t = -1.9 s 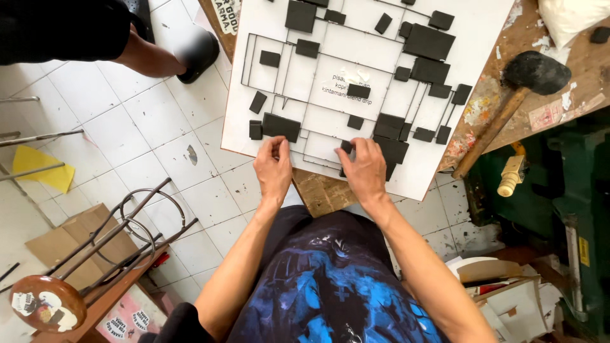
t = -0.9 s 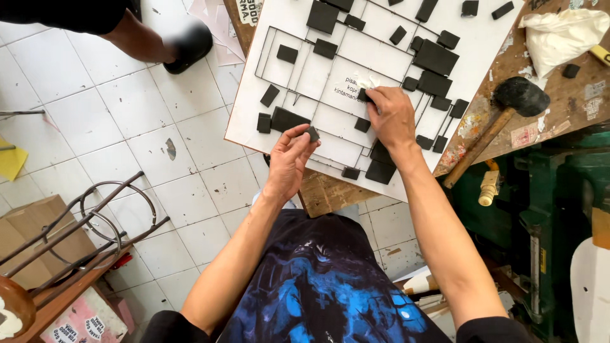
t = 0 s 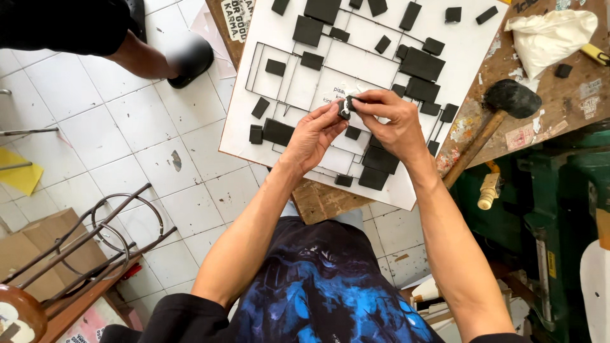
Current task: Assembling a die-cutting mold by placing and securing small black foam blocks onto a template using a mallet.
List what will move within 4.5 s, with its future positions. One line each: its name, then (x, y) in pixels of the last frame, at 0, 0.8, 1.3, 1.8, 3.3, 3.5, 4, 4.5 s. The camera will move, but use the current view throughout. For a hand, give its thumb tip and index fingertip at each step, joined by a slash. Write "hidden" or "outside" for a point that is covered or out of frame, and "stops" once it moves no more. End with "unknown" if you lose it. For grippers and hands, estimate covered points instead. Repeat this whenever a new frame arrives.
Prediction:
rubber mallet with wooden handle: (500, 114) (500, 114) (500, 114) (500, 114) (341, 192) (403, 187) (497, 94) (497, 95)
glue-smeared black foam block: (351, 102) (348, 107) (365, 99) stops
small black foam block: (342, 110) (306, 103) (301, 172) stops
left hand: (335, 105)/(341, 98) (301, 105)/(302, 97) (297, 178)/(301, 170) (295, 175)/(302, 168) (248, 180)/(240, 166) (255, 176)/(250, 165) (314, 120)/(315, 117) (332, 88)/(330, 87)
right hand: (357, 109)/(353, 100) (349, 121)/(345, 110) (393, 151)/(390, 145) (419, 177)/(420, 169) (334, 214)/(339, 215) (392, 206)/(393, 208) (476, 122)/(491, 118) (367, 108)/(370, 94)

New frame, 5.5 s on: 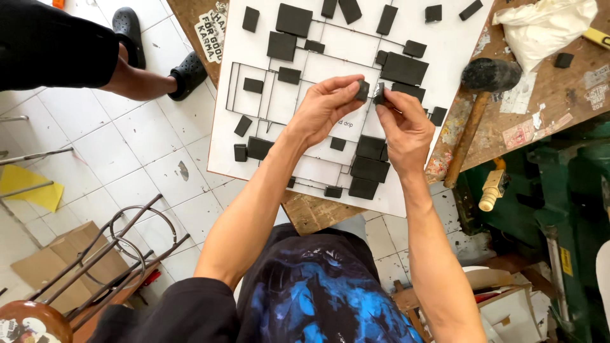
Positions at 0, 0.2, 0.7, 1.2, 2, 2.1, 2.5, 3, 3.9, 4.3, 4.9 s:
rubber mallet with wooden handle: (483, 96) (483, 96) (483, 96) (483, 96) (480, 99) (483, 99) (373, 200) (319, 223) (386, 222) (494, 131) (519, 99)
glue-smeared black foam block: (379, 93) (361, 101) (346, 108) stops
small black foam block: (362, 91) (353, 103) (310, 99) (308, 140) (306, 190) (306, 190) (304, 191) (304, 189) (309, 188) stops
left hand: (359, 84)/(362, 76) (348, 95)/(352, 87) (306, 99)/(307, 91) (304, 199)/(311, 191) (296, 197)/(308, 191) (295, 195)/(308, 190) (297, 193)/(302, 184) (296, 190)/(301, 181) (256, 186)/(240, 162) (276, 156)/(267, 141) (314, 165)/(304, 154)
right hand: (379, 107)/(389, 91) (365, 110)/(366, 98) (345, 123)/(343, 111) (388, 163)/(388, 156) (453, 151)/(468, 147) (459, 154)/(467, 152) (366, 234)/(379, 214) (321, 248)/(325, 231) (364, 246)/(388, 233) (466, 166)/(488, 155) (477, 63)/(487, 55)

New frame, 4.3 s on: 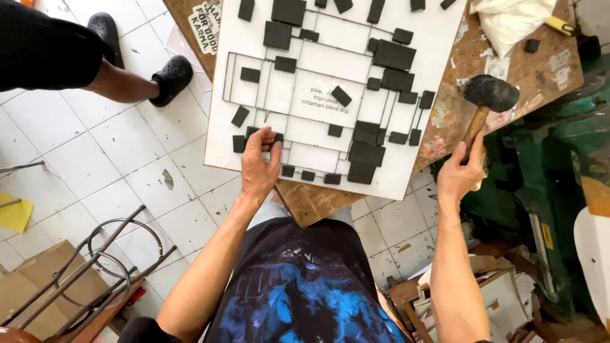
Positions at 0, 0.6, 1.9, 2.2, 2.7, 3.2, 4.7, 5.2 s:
rubber mallet with wooden handle: (483, 110) (503, 80) (454, 76) (388, 55) (481, 87) stops
narrow black foam block: (448, 3) (448, 3) (448, 3) (448, 3) (448, 3) outside (313, 103) (313, 106)
left hand: (279, 145)/(270, 130) (318, 151)/(307, 140) (288, 154)/(278, 144) (287, 153)/(276, 143) (288, 159)/(277, 150) (297, 164)/(286, 154) (232, 183)/(223, 174) (239, 182)/(230, 174)
right hand: (459, 145)/(478, 133) (463, 49)/(472, 41) (445, 94)/(445, 99) (395, 72)/(396, 75) (478, 99)/(485, 96) outside/(445, 1) (316, 105)/(313, 107) (318, 107)/(314, 106)

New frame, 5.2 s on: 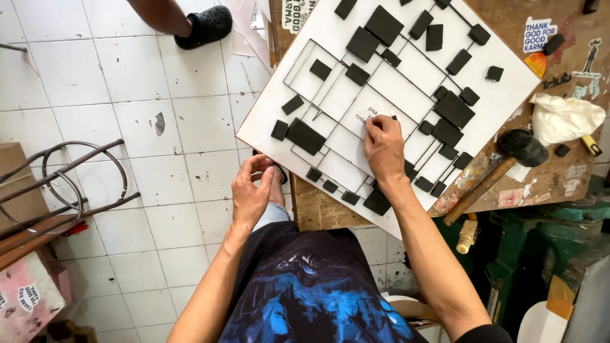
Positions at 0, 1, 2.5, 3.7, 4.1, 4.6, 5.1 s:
rubber mallet with wooden handle: (509, 163) (509, 163) (509, 163) (414, 184) (349, 164) (479, 193) (524, 169)
narrow black foam block: (369, 121) (316, 166) (323, 151) stops
left hand: (272, 166)/(265, 154) (312, 169)/(309, 150) (319, 160)/(319, 154) (296, 162)/(288, 149) (255, 156)/(250, 146) (223, 153)/(224, 150) (291, 104)/(291, 94)
right hand: (374, 124)/(369, 121) (324, 163)/(318, 154) (397, 165)/(415, 142) (418, 212)/(438, 193) (353, 197)/(352, 175) (457, 218)/(478, 208) (497, 186)/(517, 182)

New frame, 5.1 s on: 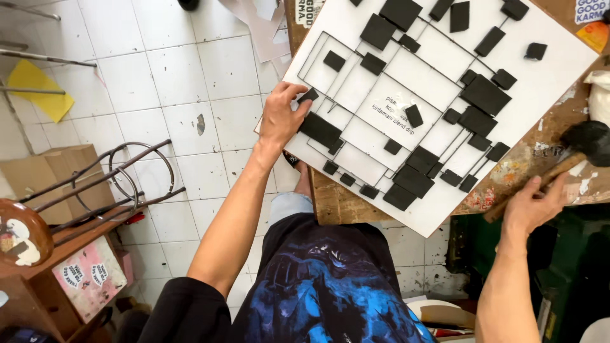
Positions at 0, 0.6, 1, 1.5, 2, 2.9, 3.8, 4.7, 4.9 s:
rubber mallet with wooden handle: (575, 158) (585, 155) (585, 155) (585, 155) (585, 155) (585, 155) (576, 156) (345, 20) (335, 21)
glue-smeared black foam block: (414, 115) (414, 115) (413, 106) (399, 115) (396, 133) (413, 101) stops
rectangular black foam block: (308, 96) (319, 94) (352, 121) (385, 118) (381, 115) (309, 33) (324, 30) stops
left hand: (304, 98)/(303, 88) (316, 95)/(313, 78) (346, 120)/(347, 106) (380, 115)/(385, 100) (382, 114)/(384, 99) (311, 43)/(305, 21) (318, 46)/(325, 32) (321, 44)/(310, 17) (322, 43)/(308, 18)
right hand: (542, 179)/(567, 175) (431, 127)/(433, 119) (415, 120)/(415, 108) (407, 127)/(409, 113) (402, 137)/(403, 121) (414, 115)/(414, 106) (523, 179)/(543, 187) (362, 104)/(364, 100) (352, 95)/(357, 99)

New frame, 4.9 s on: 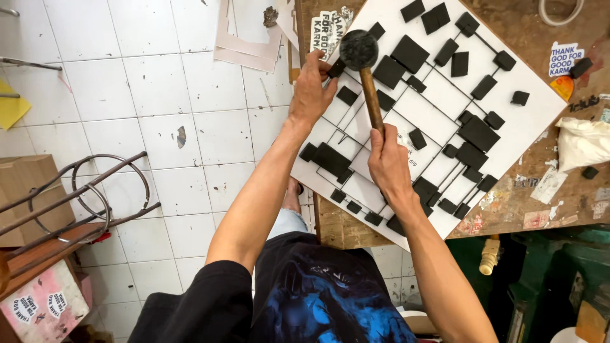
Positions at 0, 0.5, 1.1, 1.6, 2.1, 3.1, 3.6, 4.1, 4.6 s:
rubber mallet with wooden handle: (365, 71) (378, 69) (399, 67) (584, 181) (548, 184) hidden hidden hidden (538, 181)
glue-smeared black foam block: (417, 139) (417, 139) (417, 139) (417, 139) (417, 139) (441, 142) (432, 143) (421, 144) (408, 145)
small black foam block: hidden hidden hidden hidden hidden (239, 170) (261, 160) (244, 169) (228, 159)
left hand: (336, 80)/(326, 57) (336, 82)/(326, 62) (318, 68)/(316, 54) (347, 87)/(348, 85) (343, 147)/(342, 146) (244, 204)/(247, 204) (270, 164)/(265, 162) (254, 166)/(250, 162) (222, 168)/(218, 153)
right hand: (372, 135)/(373, 138) (378, 133)/(379, 137) (393, 146)/(389, 149) (530, 225)/(544, 220) (519, 210)/(534, 211) (413, 142)/(418, 134) (434, 88)/(433, 83) unknown

